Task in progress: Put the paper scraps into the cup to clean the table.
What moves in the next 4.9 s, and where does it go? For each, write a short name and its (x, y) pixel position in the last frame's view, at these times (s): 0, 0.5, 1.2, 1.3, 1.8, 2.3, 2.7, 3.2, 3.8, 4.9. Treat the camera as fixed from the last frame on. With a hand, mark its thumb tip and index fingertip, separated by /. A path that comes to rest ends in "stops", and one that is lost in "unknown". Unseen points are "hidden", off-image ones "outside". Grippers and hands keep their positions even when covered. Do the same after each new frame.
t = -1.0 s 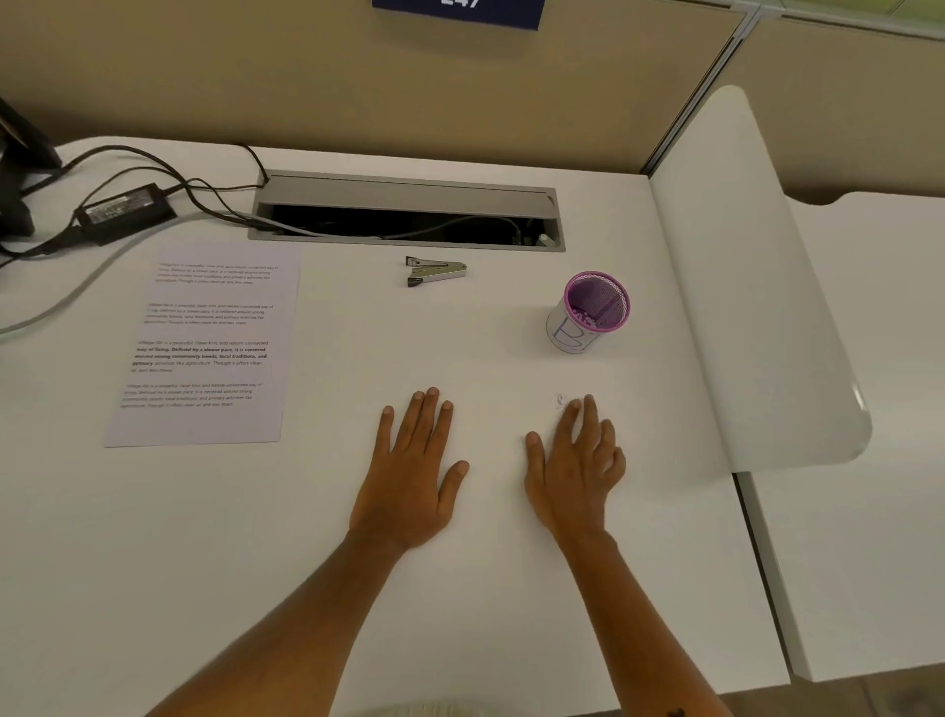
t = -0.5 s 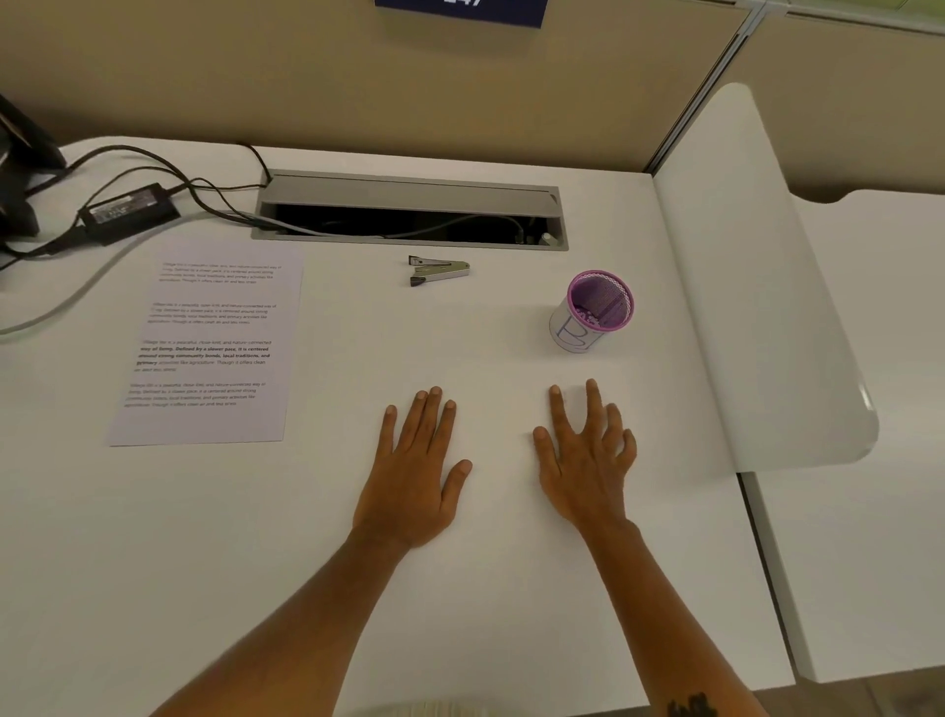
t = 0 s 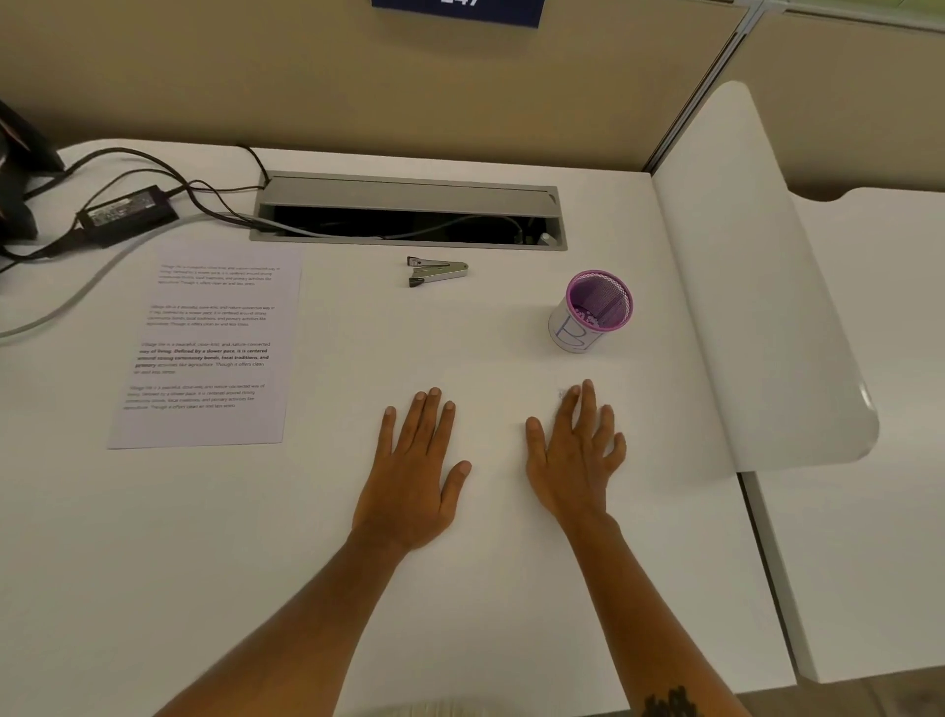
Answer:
tiny paper scrap: (563, 392) (563, 392) (554, 389) (555, 389) (567, 383) (603, 297) (607, 293) hidden hidden hidden
right hand: (538, 423)/(575, 393) (558, 402)/(565, 388) (570, 391)/(565, 393) (572, 391)/(566, 394) (589, 397)/(574, 398) (619, 290)/(618, 299) (625, 295)/(616, 294) (626, 303)/(626, 299) (558, 422)/(581, 398) (564, 393)/(559, 397)

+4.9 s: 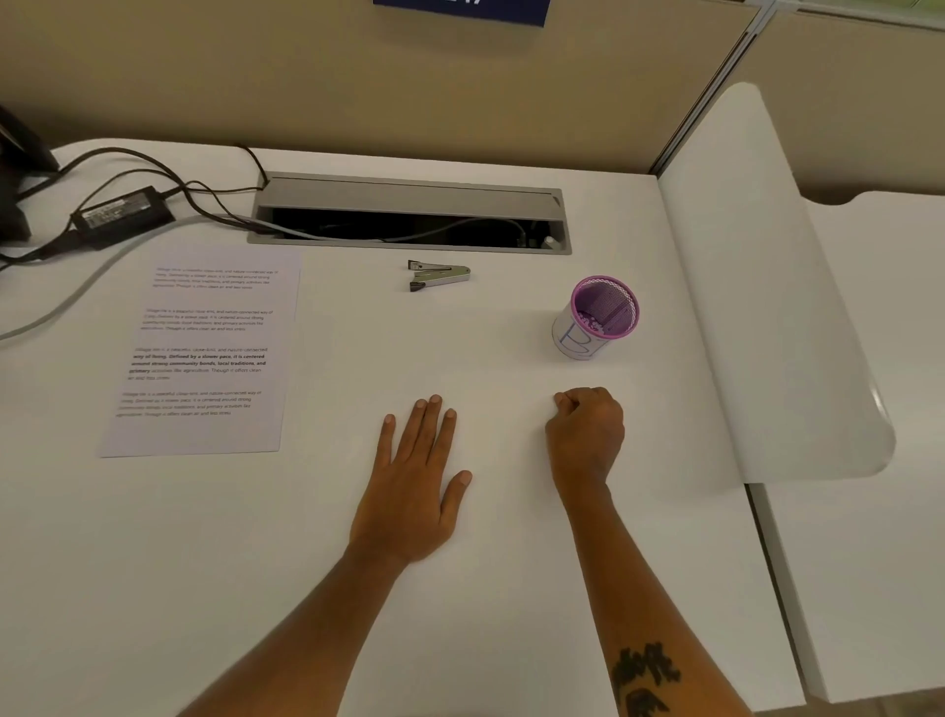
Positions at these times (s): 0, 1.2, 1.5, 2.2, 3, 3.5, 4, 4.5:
tiny paper scrap: (557, 398) (609, 300) hidden hidden hidden hidden hidden hidden
tiny paper scrap: (569, 404) (569, 404) (569, 404) (567, 408) (594, 356) (613, 318) (616, 294) hidden
right hand: (567, 401)/(562, 405) (621, 302)/(621, 303) (630, 302)/(625, 297) (575, 411)/(573, 410) (575, 416)/(570, 412) (635, 329)/(625, 329) (630, 296)/(625, 299) (622, 305)/(619, 305)

